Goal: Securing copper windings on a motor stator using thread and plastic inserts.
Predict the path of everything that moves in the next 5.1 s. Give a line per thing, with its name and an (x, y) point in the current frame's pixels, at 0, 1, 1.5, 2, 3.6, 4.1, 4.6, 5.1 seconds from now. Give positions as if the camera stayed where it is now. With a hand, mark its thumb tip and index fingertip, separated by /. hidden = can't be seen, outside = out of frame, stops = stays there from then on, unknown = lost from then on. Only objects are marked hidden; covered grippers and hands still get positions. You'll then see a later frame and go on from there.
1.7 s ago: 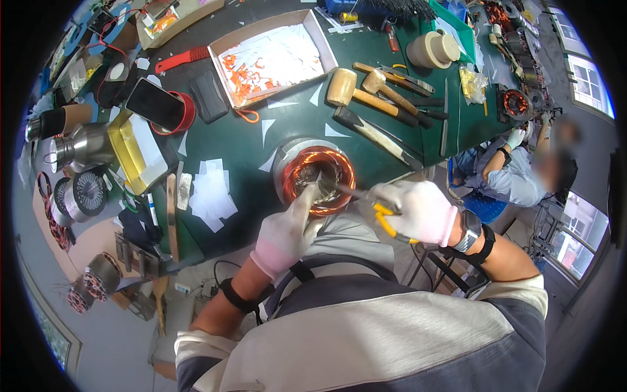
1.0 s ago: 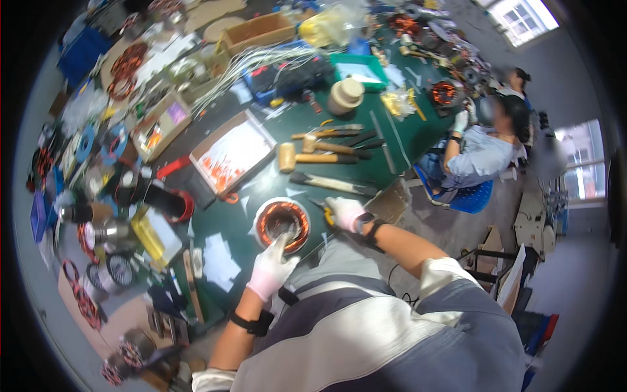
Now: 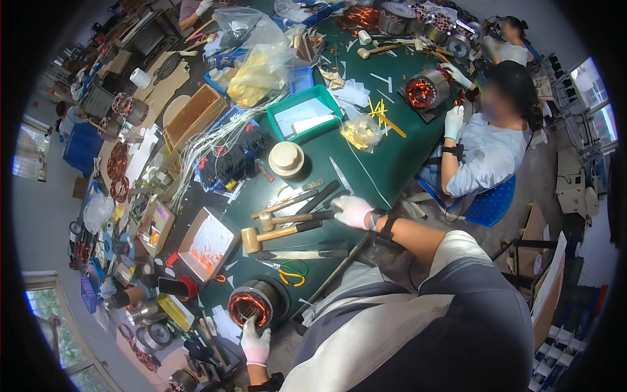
white binding thread: (366, 173) (323, 139) (337, 187) (340, 146) (268, 339) (333, 376) (289, 329) (226, 351)
left hand: (269, 332)/(255, 316) (252, 291)/(240, 274) (315, 154)/(337, 163) (226, 33)/(255, 31) unknown
right hand: (337, 213)/(334, 205) (321, 158)/(315, 159) (342, 230)/(334, 231) (382, 211)/(374, 213) (479, 216)/(480, 216) (511, 193)/(511, 195) (482, 199)/(484, 191) (294, 271)/(286, 264)

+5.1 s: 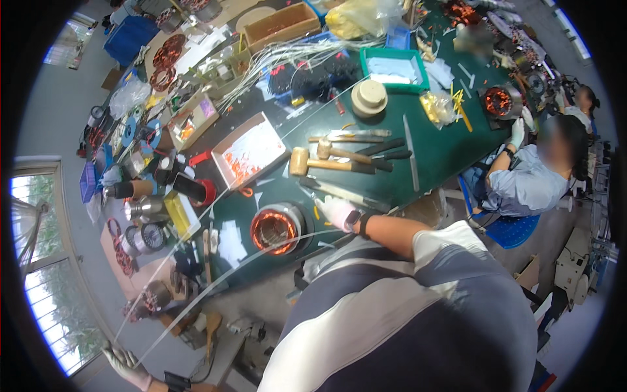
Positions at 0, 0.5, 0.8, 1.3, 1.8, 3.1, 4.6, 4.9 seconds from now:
yellow and green handled scissors: (319, 206) (355, 167) (353, 123) (367, 136) (354, 136) (351, 164) stops
white binding thread: (230, 271) (207, 325) (210, 328) (215, 331) (214, 329) (231, 265) (231, 236) (223, 234)
left hand: (105, 352)/(103, 341) (115, 357)/(119, 352) (121, 357)/(126, 355) (129, 370)/(135, 366) (136, 374)/(137, 368) (159, 287)/(161, 285) (225, 244)/(232, 238) (181, 228)/(195, 230)
right hand: (326, 210)/(319, 201) (343, 161)/(339, 160) (347, 109)/(345, 121) (360, 120)/(358, 132) (340, 129)/(345, 134) (382, 190)/(382, 194) (237, 249)/(231, 230) (266, 251)/(263, 246)

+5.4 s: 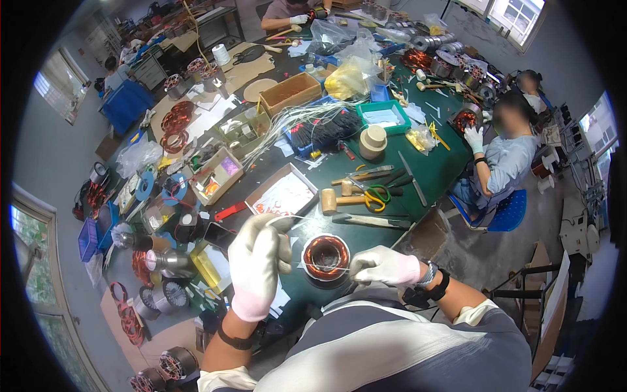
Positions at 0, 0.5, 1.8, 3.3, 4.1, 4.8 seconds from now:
white binding thread: (315, 257) (353, 278) (355, 255) (328, 265) (368, 233) (383, 229)
left hand: (267, 221)/(282, 221) (358, 345)/(361, 336) (328, 271)/(326, 267) (317, 270)/(318, 261) (234, 257)/(234, 253) (224, 251)/(218, 246)
right hand: (357, 278)/(354, 279) (371, 269)/(371, 268) (371, 258)/(364, 253) (334, 271)/(326, 261) (414, 209)/(412, 206) (403, 202)/(397, 203)

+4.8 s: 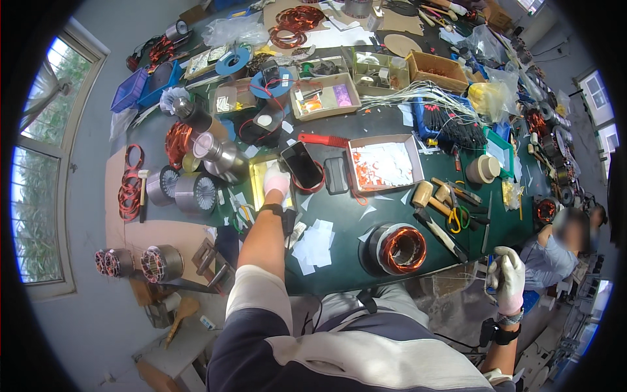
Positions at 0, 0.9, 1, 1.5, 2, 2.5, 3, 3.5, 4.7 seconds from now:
white binding thread: (475, 263) (401, 259) (405, 259) (421, 255) hidden hidden hidden hidden hidden
thin wire lacing needle: hidden (405, 254) (410, 257) (429, 253) hidden hidden hidden hidden hidden
left hand: (286, 173)/(280, 164) (409, 263)/(407, 236) (410, 265)/(411, 239) (421, 270)/(419, 246) (408, 273)/(414, 254) (403, 288)/(410, 262) (396, 301)/(402, 276) (399, 307)/(407, 289) (383, 248)/(378, 223)
right hand: (507, 255)/(497, 249) (411, 264)/(412, 255) (415, 267)/(418, 258) (433, 271)/(430, 260) (418, 277)/(413, 269) (409, 316)/(406, 306) (403, 347)/(390, 342) (398, 347)/(383, 346) (445, 256)/(441, 252)

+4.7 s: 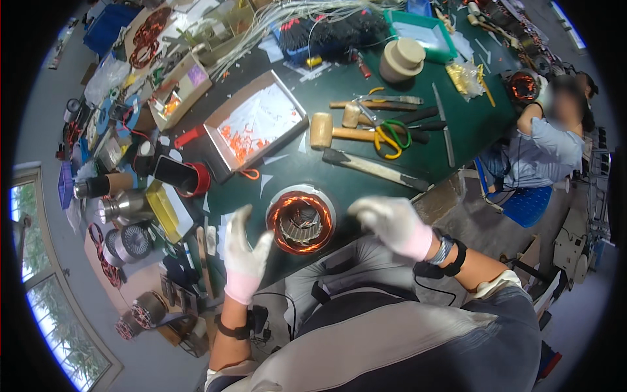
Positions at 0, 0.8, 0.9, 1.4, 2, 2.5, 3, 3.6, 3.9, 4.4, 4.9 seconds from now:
white binding thread: hidden (336, 259) (335, 264) (334, 251) (336, 248) (341, 278) (333, 251) (327, 271) (336, 292) (317, 252) (318, 252)
motor stator with copper windings: (302, 220) (303, 212) (298, 209) (306, 217) (311, 256) stops
thin wire lacing needle: hidden (351, 238) (348, 246) (330, 224) (312, 232) hidden hidden hidden hidden hidden hidden
left hand: (267, 233)/(248, 208) (270, 193)/(265, 171) (261, 191)/(257, 171) (265, 190)/(239, 178) (284, 199)/(297, 187) (277, 273)/(279, 276) (328, 273)/(333, 248) (305, 272)/(284, 259) (308, 239)/(296, 240) (332, 289)/(328, 287) (316, 265)/(318, 251)
right hand: (357, 215)/(352, 210) (362, 246)/(354, 236) (360, 251)/(355, 244) (336, 227)/(335, 222) (319, 231)/(322, 221) (338, 275)/(337, 272) (361, 283)/(353, 282) (401, 252)/(394, 246) (384, 362)/(369, 360) (386, 306)/(373, 293) (344, 271)/(335, 267)

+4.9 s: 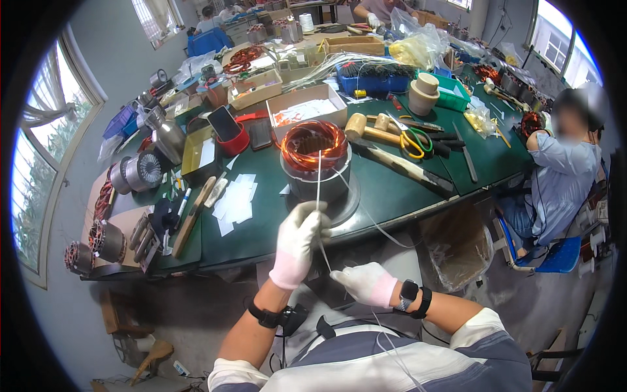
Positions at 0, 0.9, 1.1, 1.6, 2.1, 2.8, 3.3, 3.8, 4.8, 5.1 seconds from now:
white binding thread: (321, 240) (336, 213) (328, 223) (303, 182) (327, 203) (323, 201) (323, 201) (328, 205) (339, 234) (341, 232)
left hand: (316, 211)/(324, 208) (345, 269)/(347, 267) (324, 247)/(332, 234) (299, 191)/(306, 194) (321, 200)/(335, 205) (315, 206)/(324, 206) (321, 212)/(327, 210) (328, 216)/(332, 212) (339, 240)/(347, 246) (352, 258)/(354, 261)
right hand: (346, 282)/(335, 273) (344, 239)/(332, 217) (338, 255)/(326, 238) (333, 225)/(327, 217) (334, 256)/(324, 235) (331, 215)/(325, 215) (331, 219)/(328, 218) (340, 211)/(335, 212) (351, 269)/(352, 267) (345, 247)/(338, 248)

